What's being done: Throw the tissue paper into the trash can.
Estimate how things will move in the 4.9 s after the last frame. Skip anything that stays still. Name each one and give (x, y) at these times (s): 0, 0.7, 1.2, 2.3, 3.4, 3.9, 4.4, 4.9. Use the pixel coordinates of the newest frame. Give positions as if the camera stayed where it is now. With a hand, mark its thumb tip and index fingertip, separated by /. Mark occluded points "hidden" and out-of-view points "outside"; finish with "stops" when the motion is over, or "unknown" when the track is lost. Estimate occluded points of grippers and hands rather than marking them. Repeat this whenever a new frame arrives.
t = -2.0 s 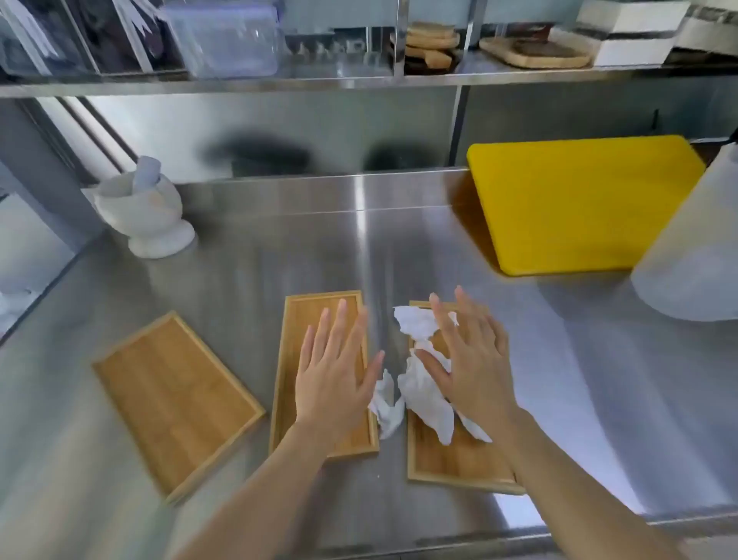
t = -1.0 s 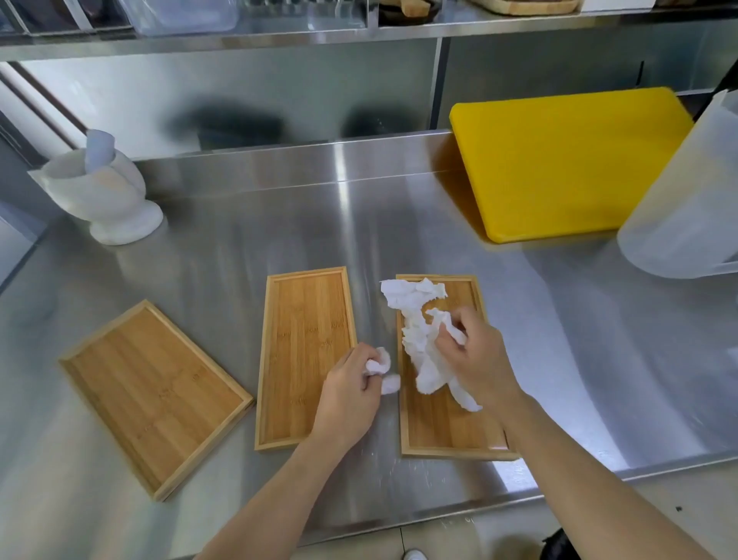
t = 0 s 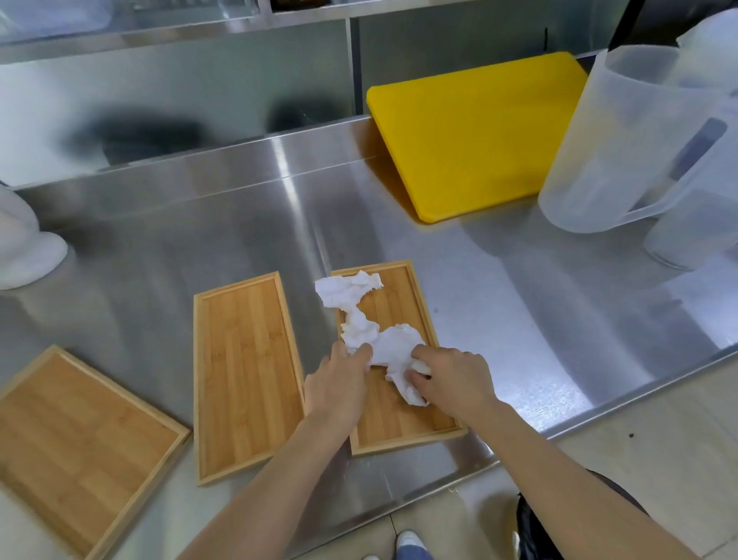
small crumpled white tissue: (334, 352) (335, 355) (308, 317) hidden hidden hidden hidden hidden
large crumpled white tissue: (400, 356) (404, 309) (352, 323) (458, 330) outside outside outside outside
crumpled white tissue piece: (346, 289) (346, 289) (346, 289) (361, 312) outside (596, 545) outside outside
left hand: (361, 360)/(367, 345) (333, 358)/(334, 360) (306, 293)/(295, 296) (359, 319)/(353, 324) outside (597, 549)/(597, 554) outside/(588, 527) outside
right hand: (407, 362)/(410, 348) (398, 292)/(390, 285) (361, 324)/(352, 310) (460, 339)/(471, 347) outside outside outside/(625, 543) outside

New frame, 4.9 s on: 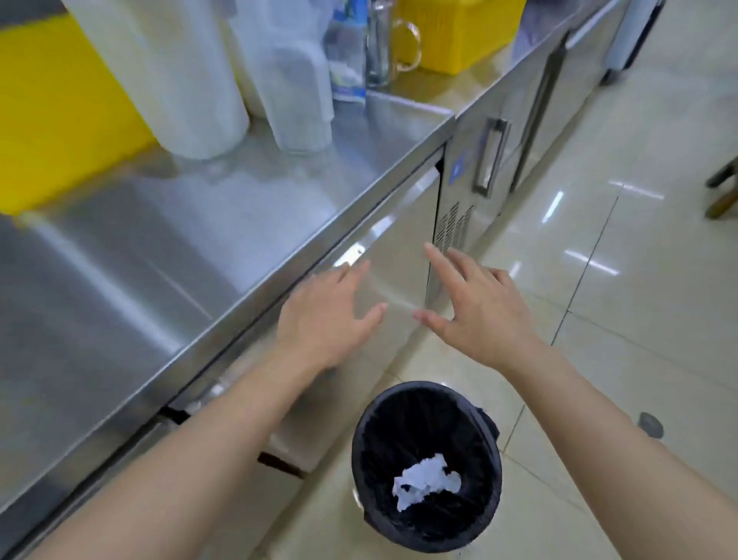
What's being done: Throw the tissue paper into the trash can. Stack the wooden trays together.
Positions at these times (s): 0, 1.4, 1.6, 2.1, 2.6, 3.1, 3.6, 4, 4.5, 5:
left hand: (389, 297)/(370, 250) outside outside outside outside outside outside outside outside outside
right hand: (412, 306)/(426, 235) outside outside outside outside outside outside outside outside outside

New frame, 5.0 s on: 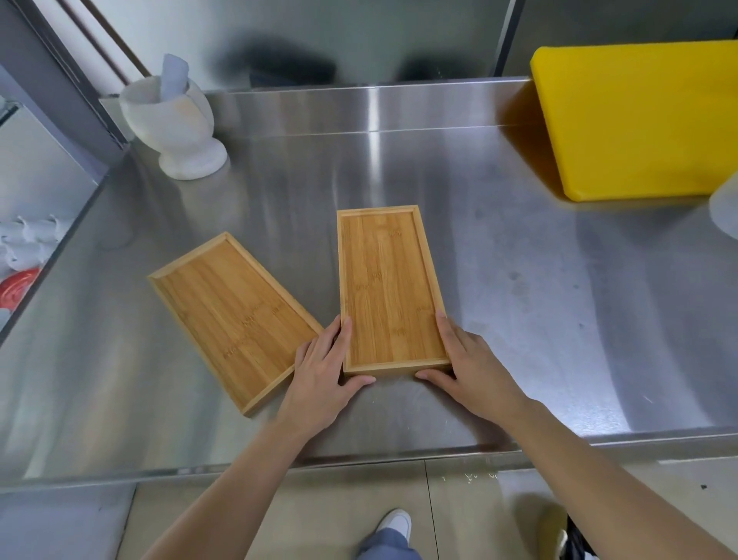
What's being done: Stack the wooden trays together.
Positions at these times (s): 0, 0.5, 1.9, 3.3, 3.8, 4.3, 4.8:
rectangular wooden tray: (389, 286) (400, 367) stops
rectangular wooden tray: (236, 320) (236, 320) (233, 317) (389, 279) stops
left hand: (376, 373)/(344, 316) (326, 352)/(289, 316) (182, 339)/(199, 346) (390, 372)/(351, 298) (387, 368)/(345, 294) (379, 375)/(342, 299) (374, 375)/(343, 303)
right hand: (414, 369)/(436, 305) (399, 340)/(415, 290) (272, 303)/(279, 323) (412, 359)/(432, 287) (411, 364)/(439, 287) (420, 373)/(442, 295) (417, 371)/(444, 294)

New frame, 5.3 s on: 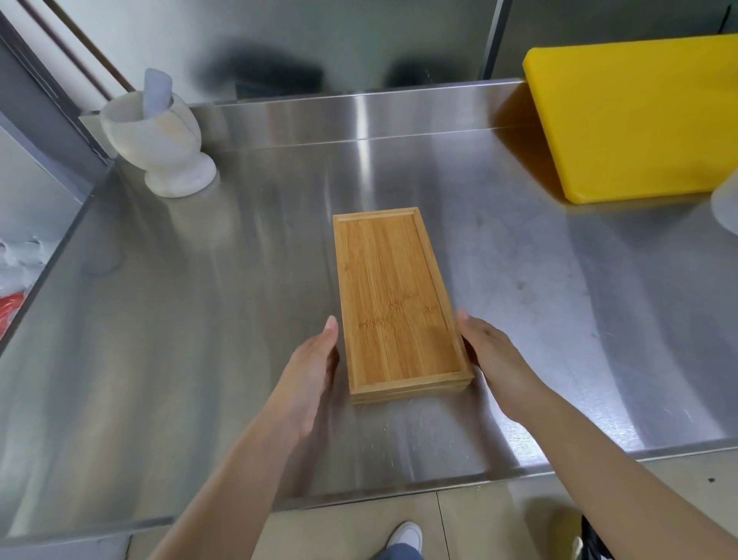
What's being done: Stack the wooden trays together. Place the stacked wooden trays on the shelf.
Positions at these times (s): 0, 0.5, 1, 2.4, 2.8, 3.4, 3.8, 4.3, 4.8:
rectangular wooden tray: (412, 393) (409, 396) (402, 398) outside outside outside outside outside outside
rectangular wooden tray: (412, 400) (413, 403) (407, 402) outside outside outside outside outside outside
rectangular wooden tray: (394, 299) (394, 300) (390, 301) outside outside outside outside outside outside
left hand: (342, 322)/(359, 332) (349, 303)/(361, 323) (342, 320)/(362, 339) outside outside outside outside outside outside
right hand: (451, 308)/(431, 318) (441, 300)/(439, 318) (449, 309)/(430, 324) outside outside outside outside outside outside

